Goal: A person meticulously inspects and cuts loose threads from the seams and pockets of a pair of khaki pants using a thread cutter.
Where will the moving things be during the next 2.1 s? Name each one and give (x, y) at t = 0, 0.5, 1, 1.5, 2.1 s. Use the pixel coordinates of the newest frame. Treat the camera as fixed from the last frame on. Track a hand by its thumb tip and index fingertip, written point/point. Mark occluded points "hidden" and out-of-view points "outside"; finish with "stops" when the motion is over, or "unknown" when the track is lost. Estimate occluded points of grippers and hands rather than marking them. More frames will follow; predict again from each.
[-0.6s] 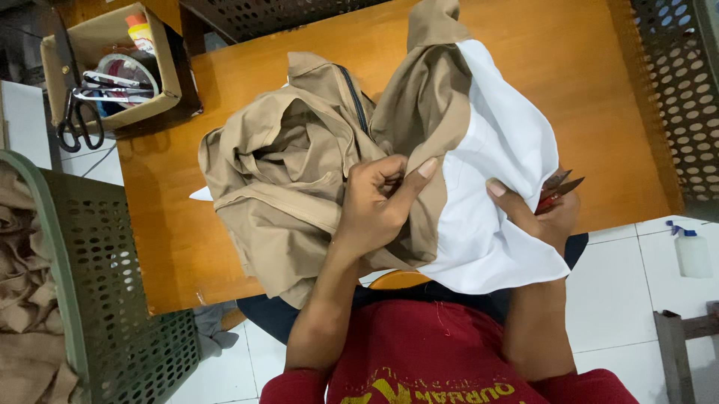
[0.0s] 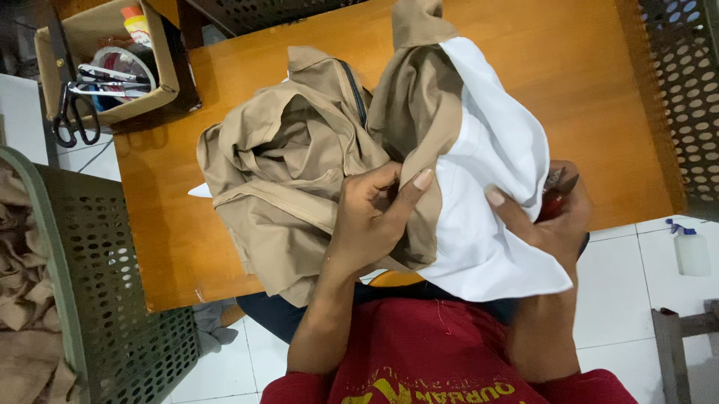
khaki pants with white pocket lining: (376, 163) (372, 160) (361, 162) stops
red-handled thread cutter: (553, 198) (518, 233) (501, 217) (514, 216) (512, 213)
left hand: (425, 177)/(404, 208) (442, 183)/(404, 223) (441, 194)/(434, 222) (429, 202)/(426, 229) (443, 208)/(434, 179)
right hand: (496, 194)/(533, 176) (467, 200)/(483, 197) (473, 199)/(469, 216) (485, 199)/(476, 217) (481, 198)/(476, 218)

